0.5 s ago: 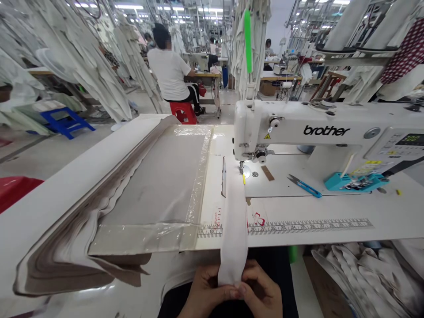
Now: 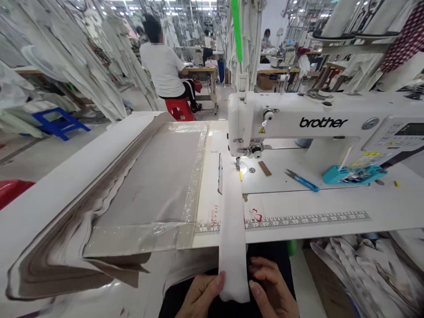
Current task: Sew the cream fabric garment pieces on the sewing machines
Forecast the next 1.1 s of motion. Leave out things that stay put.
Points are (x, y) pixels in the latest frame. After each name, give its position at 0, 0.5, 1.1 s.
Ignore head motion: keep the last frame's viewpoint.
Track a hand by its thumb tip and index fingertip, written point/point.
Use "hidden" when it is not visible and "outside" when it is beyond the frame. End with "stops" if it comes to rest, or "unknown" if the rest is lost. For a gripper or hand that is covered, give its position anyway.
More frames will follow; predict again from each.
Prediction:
left hand: (218, 273)/(218, 295) (227, 271)/(226, 253) (240, 285)/(231, 269)
right hand: (257, 281)/(254, 278) (254, 281)/(251, 280) (228, 276)/(230, 284)

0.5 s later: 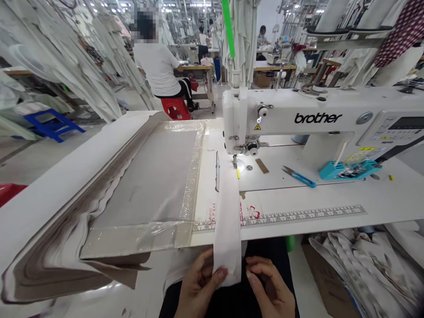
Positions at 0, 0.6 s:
left hand: (226, 267)/(224, 250) (238, 281)/(230, 266)
right hand: (252, 276)/(249, 275) (227, 272)/(229, 280)

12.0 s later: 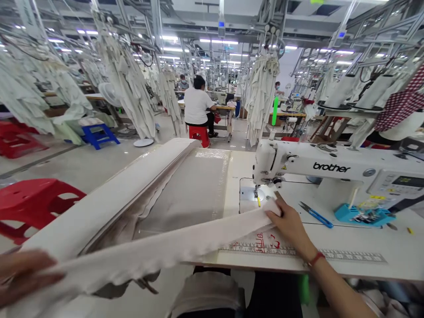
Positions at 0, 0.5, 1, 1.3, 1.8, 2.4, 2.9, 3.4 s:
long cream fabric strip: (169, 247) (209, 215) (217, 216) (209, 213) (233, 210) (233, 211) (228, 213) (225, 214)
right hand: (266, 211)/(266, 210) (289, 214)/(288, 225) (281, 222)/(285, 228) (281, 227)/(289, 232) (304, 230)/(304, 231) (293, 238)/(294, 243) (292, 243)/(292, 251) (276, 254)/(264, 250)

